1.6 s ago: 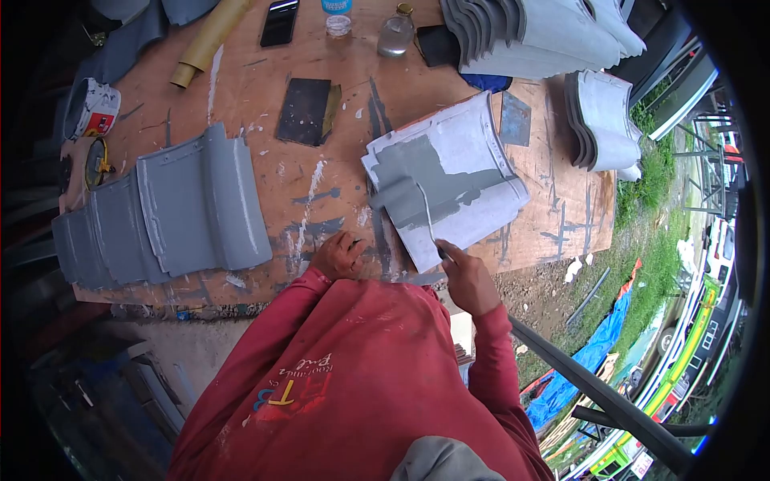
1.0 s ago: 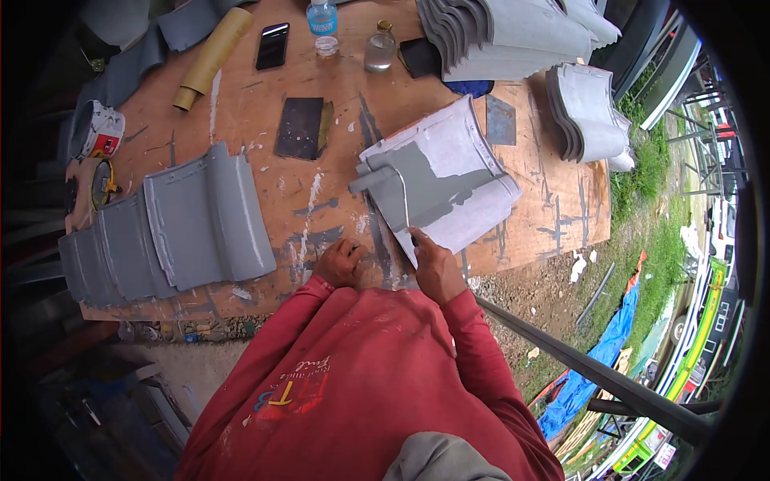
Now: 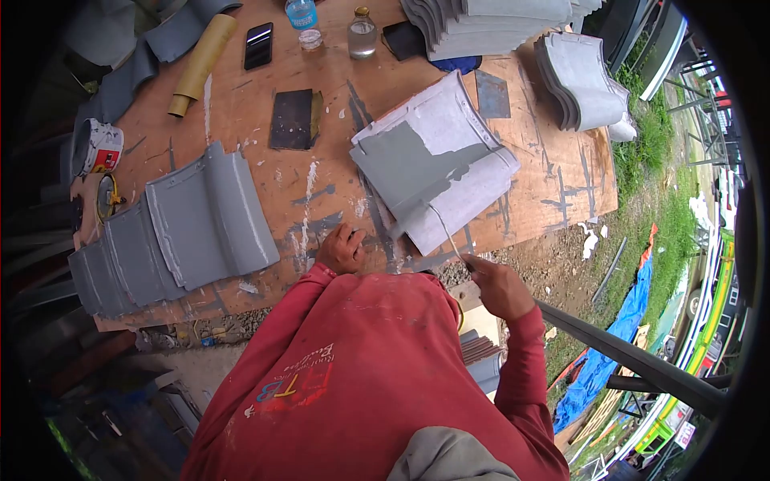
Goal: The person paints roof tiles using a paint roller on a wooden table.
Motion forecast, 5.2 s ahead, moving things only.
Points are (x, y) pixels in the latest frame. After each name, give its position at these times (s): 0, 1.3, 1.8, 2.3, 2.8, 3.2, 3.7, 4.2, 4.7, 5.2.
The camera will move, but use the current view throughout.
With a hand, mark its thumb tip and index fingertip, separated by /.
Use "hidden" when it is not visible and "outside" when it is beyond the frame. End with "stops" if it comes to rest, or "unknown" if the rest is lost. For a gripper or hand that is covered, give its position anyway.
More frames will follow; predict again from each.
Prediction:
small paint roller with black handle: (444, 228) (480, 144) (477, 129) (468, 121) (472, 113) (515, 157) (515, 153) (512, 143) (487, 117) (529, 146)
right hand: (476, 277)/(465, 255) (500, 192)/(495, 186) (492, 173)/(486, 166) (491, 160)/(486, 161) (496, 151)/(493, 150) (538, 186)/(536, 187) (541, 182)/(537, 183) (539, 169)/(535, 174) (514, 145)/(511, 149) (551, 194)/(548, 182)

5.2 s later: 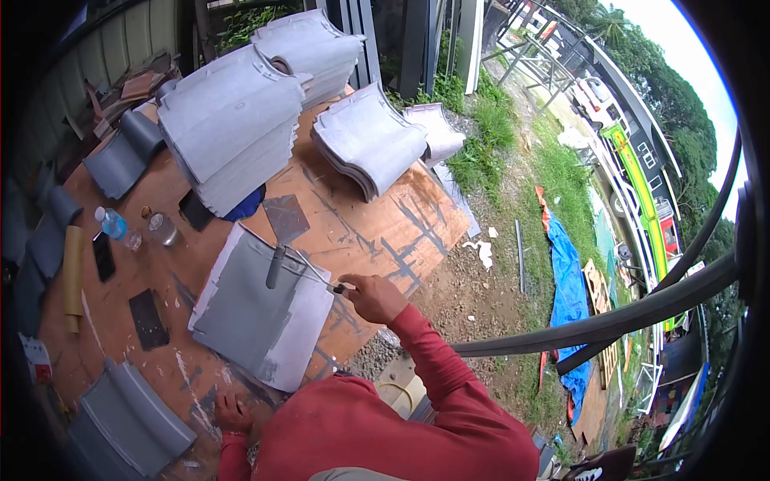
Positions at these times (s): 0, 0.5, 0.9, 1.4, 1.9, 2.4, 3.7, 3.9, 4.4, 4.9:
small paint roller with black handle: (308, 266) (309, 280) (299, 272) (275, 245) (268, 242) (274, 258) (241, 289) (247, 292) (257, 274) (244, 277)
right hand: (349, 294)/(345, 283) (341, 309)/(343, 299) (326, 300)/(328, 291) (302, 284)/(303, 277) (288, 284)/(290, 277) (293, 296)/(289, 287) (270, 314)/(266, 308) (274, 314)/(274, 312) (276, 304)/(273, 305) (275, 311)/(268, 290)

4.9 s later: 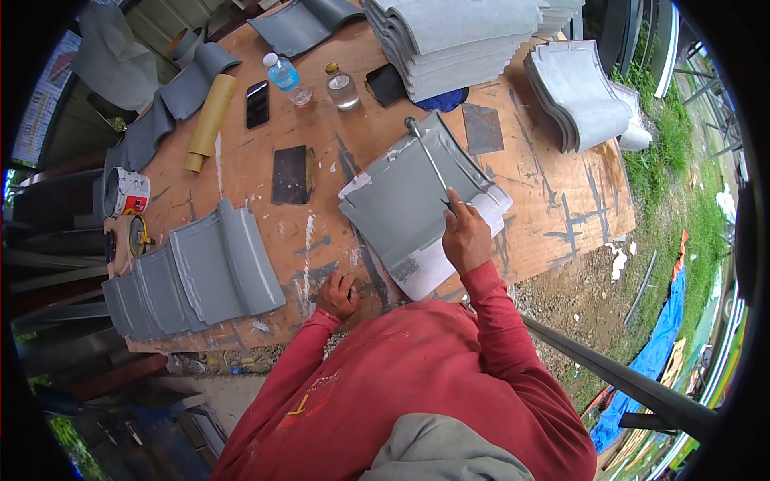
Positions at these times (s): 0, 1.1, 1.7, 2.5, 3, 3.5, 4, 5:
small paint roller with black handle: (434, 166) (368, 191) (345, 192) (333, 204) (322, 217) (342, 217) (330, 224) (321, 229)
right hand: (453, 214)/(454, 189) (356, 222)/(367, 209) (328, 216)/(344, 206) (316, 226)/(331, 218) (305, 245)/(320, 236) (325, 244)/(341, 231) (315, 255)/(329, 243) (309, 264)/(321, 254)

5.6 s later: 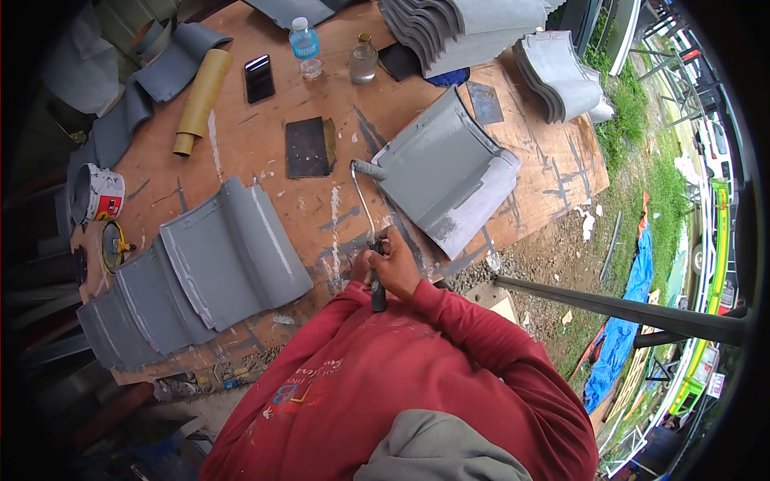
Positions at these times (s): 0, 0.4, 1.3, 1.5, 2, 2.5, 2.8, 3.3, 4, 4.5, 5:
small paint roller with black handle: (365, 207) (384, 214) (388, 222) (421, 243) (457, 248) (503, 177) (474, 145) (498, 167) (481, 186) (473, 196) (404, 211)
right hand: (369, 251)/(378, 242) (428, 249)/(423, 229) (431, 250)/(421, 226) (462, 270)/(450, 252) (504, 265)/(492, 251) (540, 191)/(537, 187) (506, 160)/(504, 158) (531, 174)/(532, 171) (510, 190)/(512, 192) (505, 202)/(507, 200) (435, 229)/(437, 225)

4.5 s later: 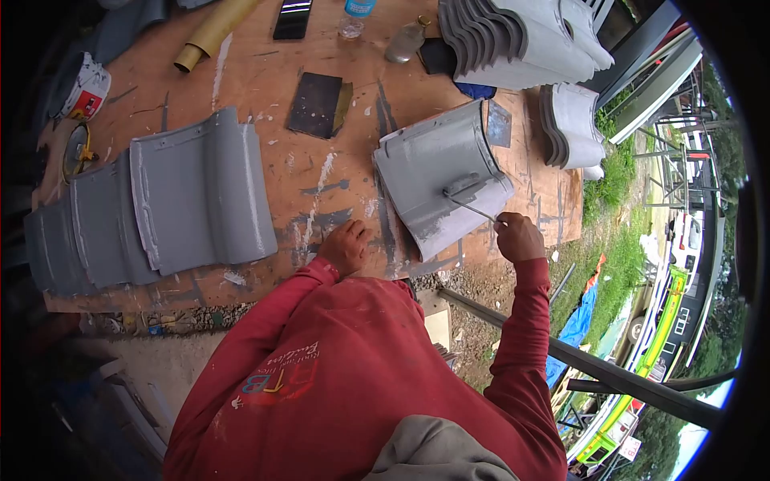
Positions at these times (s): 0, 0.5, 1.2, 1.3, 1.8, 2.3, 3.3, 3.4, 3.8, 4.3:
small paint roller with black handle: (470, 208) (399, 200) (431, 178) (447, 169) (446, 191) (458, 227) (530, 258) (531, 263) (528, 242) (521, 209)
left hand: (364, 246)/(369, 233) (365, 248)/(369, 236) (363, 249)/(368, 237) (364, 248)/(368, 237) (364, 250)/(368, 237) (360, 253)/(367, 239) (429, 274)/(428, 254) (428, 274)/(428, 249) (421, 271)/(425, 251) (373, 253)/(374, 238)
right hand: (500, 224)/(500, 223) (425, 228)/(428, 224) (460, 214)/(457, 209) (472, 201)/(469, 197) (476, 211)/(473, 213) (486, 247)/(485, 247) (523, 284)/(512, 274) (525, 287)/(515, 277) (526, 272)/(514, 263) (549, 225)/(546, 223)

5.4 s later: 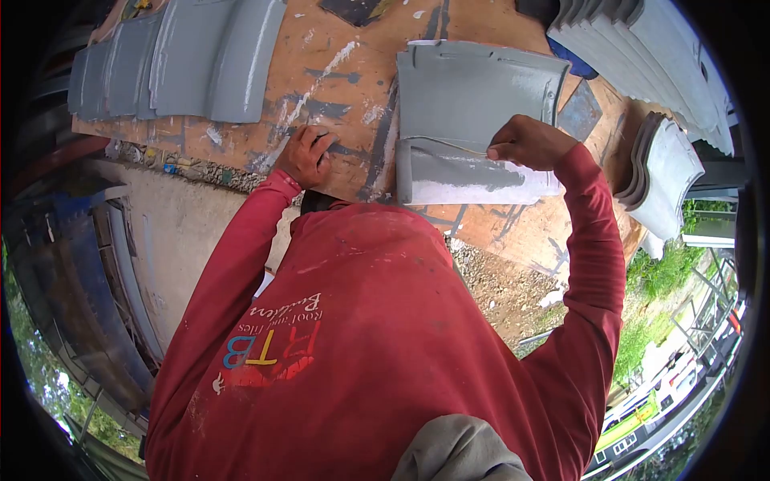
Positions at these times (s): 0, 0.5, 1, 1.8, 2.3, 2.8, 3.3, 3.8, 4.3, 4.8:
small paint roller with black handle: (448, 146) (486, 146) (524, 155) (598, 194) (575, 219) (574, 153) (569, 183) (558, 214) (544, 237) (528, 232)
right hand: (493, 152)/(503, 159) (531, 158)/(541, 165) (566, 170)/(573, 177) (607, 236)/(596, 231) (568, 258)/(559, 258) (572, 186)/(561, 188) (565, 218)/(555, 218) (552, 246)/(541, 248) (520, 249)/(514, 238) (493, 231)/(491, 226)

